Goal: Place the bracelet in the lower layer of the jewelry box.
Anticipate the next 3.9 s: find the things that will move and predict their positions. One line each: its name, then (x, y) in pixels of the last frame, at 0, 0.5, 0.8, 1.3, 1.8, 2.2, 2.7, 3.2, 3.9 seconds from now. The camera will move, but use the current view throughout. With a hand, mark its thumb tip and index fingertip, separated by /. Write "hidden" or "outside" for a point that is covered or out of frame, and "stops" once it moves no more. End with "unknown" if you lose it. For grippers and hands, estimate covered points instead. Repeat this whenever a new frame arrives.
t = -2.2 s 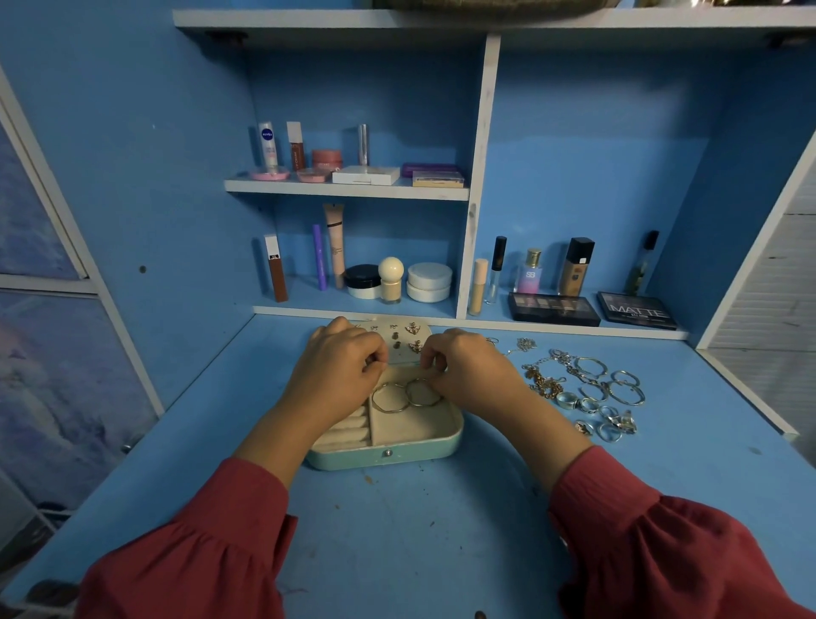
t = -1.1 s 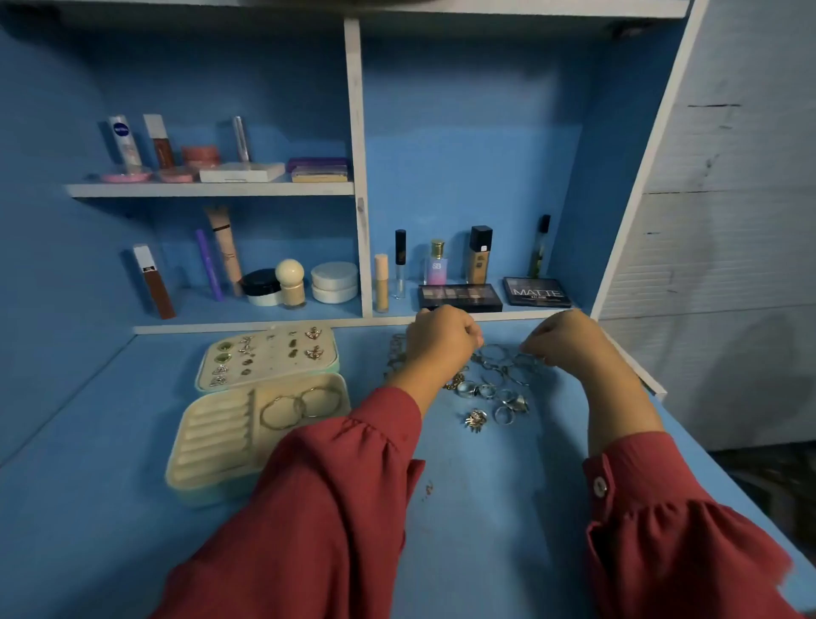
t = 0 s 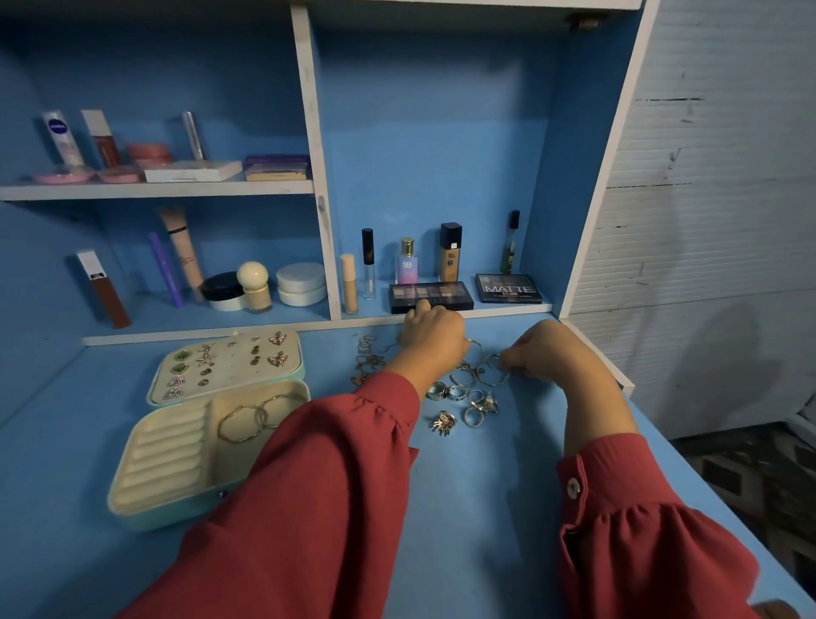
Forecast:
large metal hoop bracelet: (471, 352) (414, 339) (312, 363) (240, 426) (239, 443) stops
large metal hoop bracelet: (493, 370) (468, 356) (434, 349) (285, 375) (284, 406) (284, 430) stops
left hand: (456, 333)/(446, 338) (394, 324)/(380, 344) (291, 352)/(285, 366) (230, 419)/(227, 418) (240, 424)/(233, 425) (241, 403)/(231, 407) (241, 404)/(232, 410) (242, 398)/(241, 398) (395, 341)/(403, 344)
right hand: (499, 363)/(511, 368) (485, 344)/(491, 358) (426, 337)/(430, 356) (303, 362)/(308, 378) (298, 384)/(313, 394) (289, 404)/(295, 405) (290, 413)/(297, 411) (293, 379)/(302, 381) (473, 319)/(481, 329)

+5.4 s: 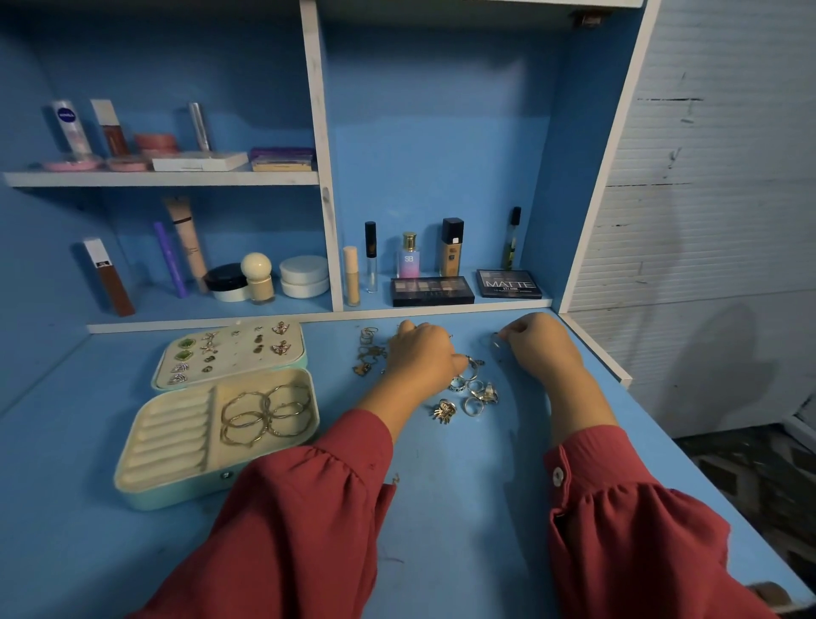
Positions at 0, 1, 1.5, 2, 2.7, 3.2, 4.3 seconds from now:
small metal hoop bracelet: (464, 368) (286, 384) (244, 440) (241, 445) stops
small metal hoop bracelet: (501, 340) (399, 340) (293, 390) (288, 430) (292, 437) stops
left hand: (451, 355)/(438, 368) (282, 360)/(277, 376) (244, 416)/(242, 430) (244, 411)/(246, 418) (165, 340)/(170, 336) (147, 374)/(173, 369) (153, 348)/(168, 319)
right hand: (509, 333)/(498, 337) (414, 319)/(413, 333) (297, 373)/(300, 380) (287, 413)/(292, 417) (280, 401)/(283, 402) (301, 347)/(298, 343) (306, 349)/(304, 341)

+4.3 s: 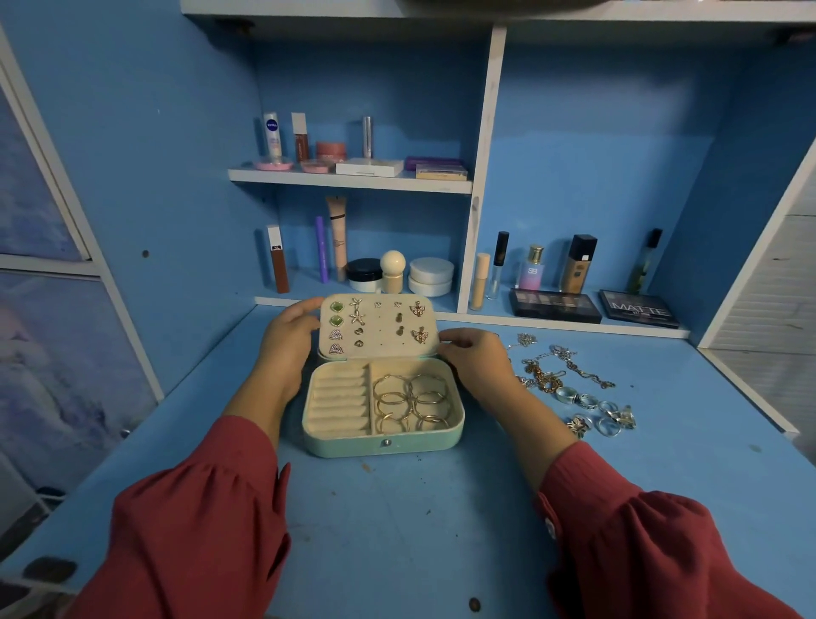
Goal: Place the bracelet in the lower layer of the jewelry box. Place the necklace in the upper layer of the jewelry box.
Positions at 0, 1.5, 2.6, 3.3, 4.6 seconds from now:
mint green jewelry box with earring flap: (381, 380) (383, 388) (390, 404) stops
left hand: (317, 323)/(329, 300) (321, 354)/(315, 356) (332, 382)/(332, 368) (338, 315)/(344, 320) (379, 358)/(384, 352)
right hand: (439, 343)/(436, 336) (442, 362)/(448, 359) (458, 396)/(456, 391) (482, 367)/(487, 367) (506, 342)/(505, 362)

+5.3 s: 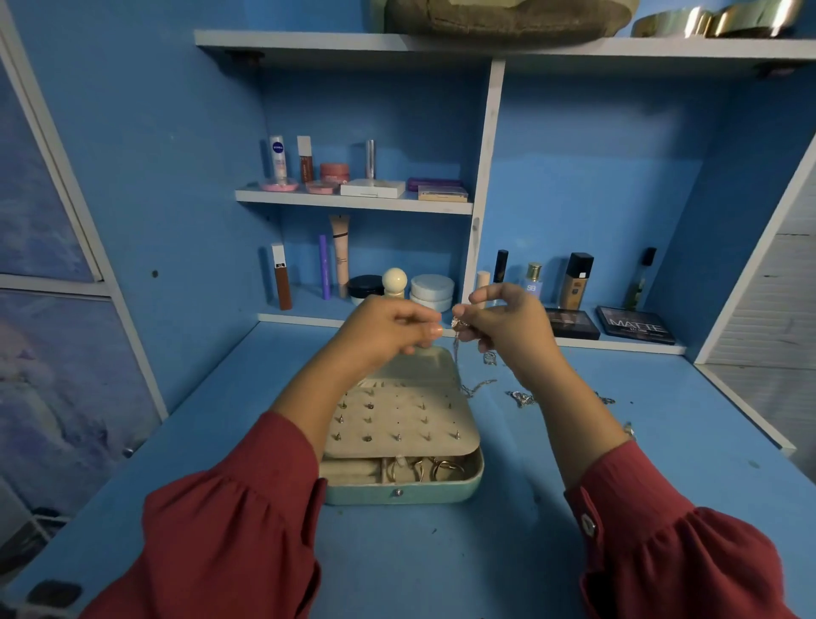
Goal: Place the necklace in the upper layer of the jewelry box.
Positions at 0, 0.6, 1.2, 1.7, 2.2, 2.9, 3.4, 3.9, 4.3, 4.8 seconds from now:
thin silver pendant necklace: (459, 364) (448, 362) (432, 337) (420, 332) (416, 323) (403, 310) (381, 317) (377, 332) (384, 346) (384, 356)
left hand: (438, 328)/(441, 317) (426, 321)/(427, 317) (396, 304)/(395, 305) (359, 298)/(357, 297) (321, 292)/(318, 293) (367, 334)/(377, 327) (365, 299)/(390, 334) (370, 363)/(380, 362) (357, 363)/(368, 355) (361, 366)/(367, 361)
right hand: (455, 305)/(473, 302) (436, 340)/(433, 339) (439, 343)/(439, 343) (451, 345)/(451, 334) (489, 332)/(489, 337) (436, 213)/(436, 215) (391, 235)/(389, 238) (385, 270)/(385, 273) (394, 294)/(392, 294) (387, 312)/(389, 312)

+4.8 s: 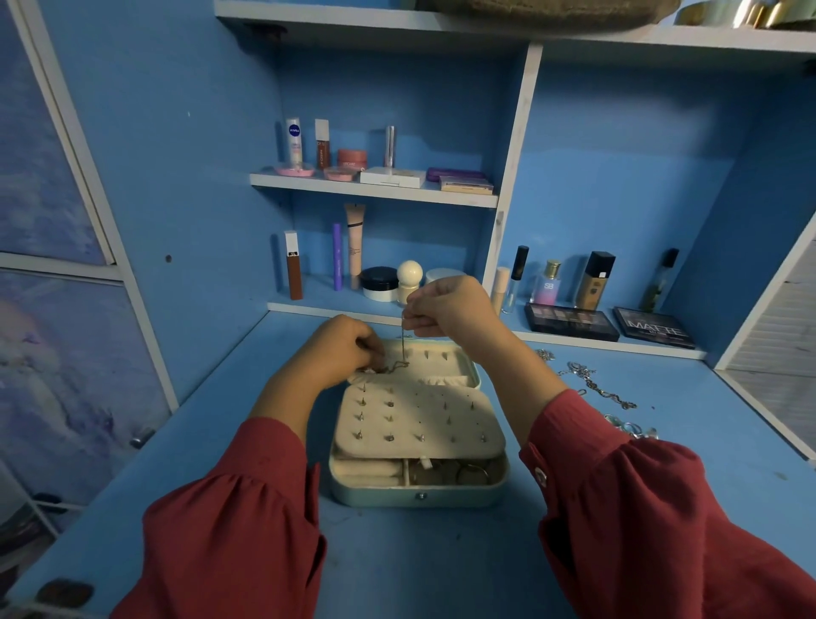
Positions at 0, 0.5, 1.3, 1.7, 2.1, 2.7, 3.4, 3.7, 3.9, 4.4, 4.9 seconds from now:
thin silver pendant necklace: (402, 352) (399, 354) (391, 354) (388, 352) (376, 348) (374, 353) (375, 352) (375, 354) (372, 359) (374, 363) (371, 365)
left hand: (376, 361)/(383, 357) (359, 359)/(392, 366) (392, 370)/(383, 369) (385, 342)/(389, 325) (362, 333)/(364, 326) (352, 331)/(365, 322) (351, 328)/(365, 324) (353, 330)/(364, 326) (350, 337)/(365, 332) (350, 365)/(354, 369) (377, 372)/(369, 372)
right hand: (407, 307)/(408, 306) (407, 303)/(407, 303) (399, 300)/(398, 300) (387, 309)/(387, 307) (384, 329)/(382, 325) (382, 346)/(379, 347) (386, 345)/(384, 344) (388, 352)/(380, 348) (384, 355)/(380, 357) (380, 373)/(384, 370) (370, 372)/(375, 371)

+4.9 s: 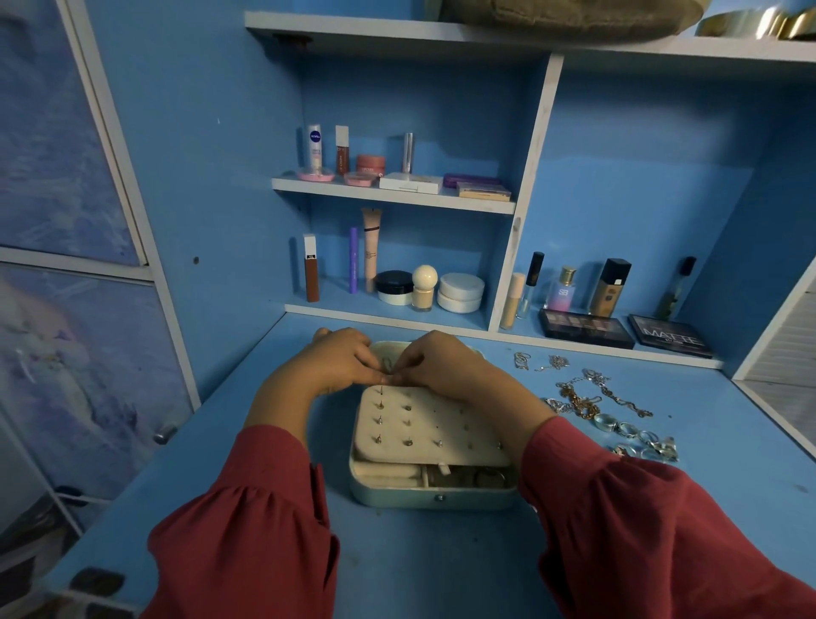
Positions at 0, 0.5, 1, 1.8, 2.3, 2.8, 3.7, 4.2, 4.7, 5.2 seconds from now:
silver chain necklace with charm: (522, 360) (522, 360) (522, 360) (522, 360) (522, 360) (522, 360) (449, 353) (439, 345) stops
left hand: (394, 375)/(385, 374) (389, 367)/(369, 383) (376, 358)/(381, 373) (401, 385)/(386, 380) (409, 338)/(404, 340) (411, 347)/(404, 340) (448, 359)/(450, 345) (433, 334)/(447, 324) (429, 342)/(440, 325) (426, 334)/(437, 324)
right hand: (387, 374)/(391, 374) (393, 362)/(396, 372) (376, 362)/(389, 379) (416, 364)/(414, 371) (526, 366)/(531, 372) (547, 415)/(556, 404) (450, 354)/(460, 341) (443, 349)/(439, 353) (440, 349)/(444, 347) (447, 337)/(446, 350)

